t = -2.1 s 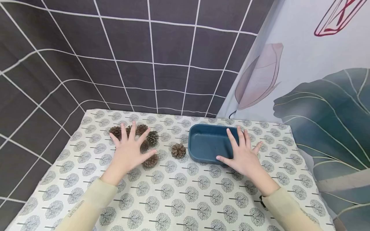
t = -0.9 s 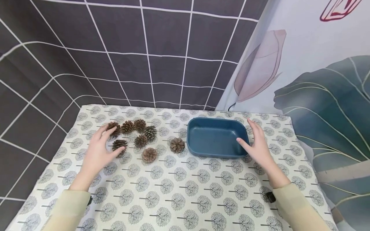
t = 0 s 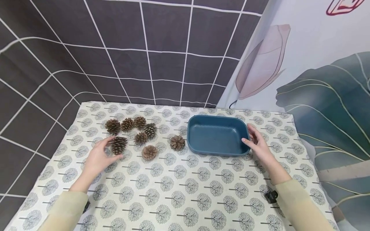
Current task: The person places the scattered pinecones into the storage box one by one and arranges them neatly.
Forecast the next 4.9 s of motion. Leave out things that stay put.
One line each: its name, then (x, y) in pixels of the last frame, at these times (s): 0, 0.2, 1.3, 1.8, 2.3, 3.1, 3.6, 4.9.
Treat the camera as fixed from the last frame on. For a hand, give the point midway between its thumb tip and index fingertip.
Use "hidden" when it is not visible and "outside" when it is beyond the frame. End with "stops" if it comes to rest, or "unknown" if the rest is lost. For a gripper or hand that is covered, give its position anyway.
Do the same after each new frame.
brown oval pinecone: (119, 145) (117, 145) (128, 135) (153, 128) (179, 129) (196, 133) (199, 142) (199, 144)
left hand: (119, 147) (119, 146) (126, 137) (151, 130) (179, 129) (200, 133) (203, 142) (202, 140)

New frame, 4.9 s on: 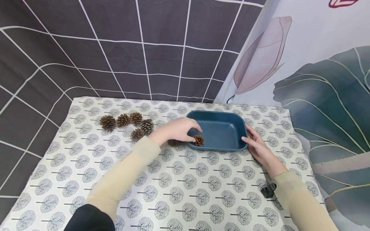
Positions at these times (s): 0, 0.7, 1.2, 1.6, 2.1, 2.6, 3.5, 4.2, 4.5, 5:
round open-scaled pinecone: (175, 142) (175, 142) (175, 138) (174, 138) (174, 135) (183, 126) (215, 133) (211, 138) stops
left hand: (201, 137) (181, 133) (178, 138) (178, 138) (177, 133) (185, 125) (218, 133) (216, 139) stops

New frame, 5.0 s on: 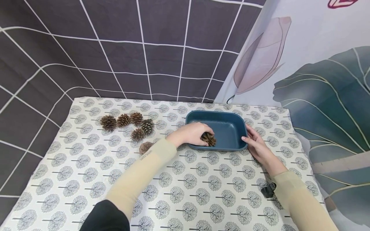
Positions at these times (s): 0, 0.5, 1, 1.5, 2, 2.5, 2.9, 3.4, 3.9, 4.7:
light brown round pinecone: (146, 148) (146, 148) (146, 148) (146, 148) (146, 148) (146, 148) (148, 149) (153, 147) (172, 137) (208, 128)
left hand: (214, 140) (213, 139) (204, 132) (185, 135) (164, 142) (156, 149) (153, 150) (157, 147) (175, 137) (213, 127)

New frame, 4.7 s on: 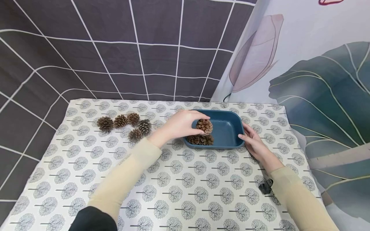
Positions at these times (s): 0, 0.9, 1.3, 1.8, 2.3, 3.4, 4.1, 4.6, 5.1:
light brown round pinecone: (204, 126) (220, 130) (221, 136) (220, 138) stops
left hand: (209, 126) (227, 130) (228, 136) (226, 140) (225, 140) (192, 124) (152, 125) (138, 131) (135, 134)

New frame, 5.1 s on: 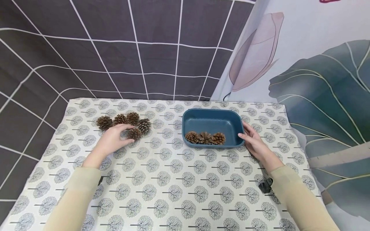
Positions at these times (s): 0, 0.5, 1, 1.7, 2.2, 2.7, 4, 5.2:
small brown pinecone: (134, 134) (134, 134) (133, 131) (167, 120) (197, 118) (222, 123) (232, 136) (231, 138)
left hand: (135, 133) (136, 134) (134, 130) (169, 119) (200, 118) (226, 124) (238, 138) (238, 140)

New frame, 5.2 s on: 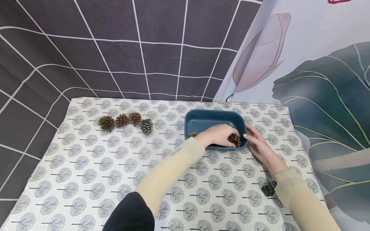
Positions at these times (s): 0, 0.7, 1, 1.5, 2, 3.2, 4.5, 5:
left hand: (241, 142) (225, 131) (213, 127) (185, 120) (155, 115) (99, 124) (106, 124) (102, 123)

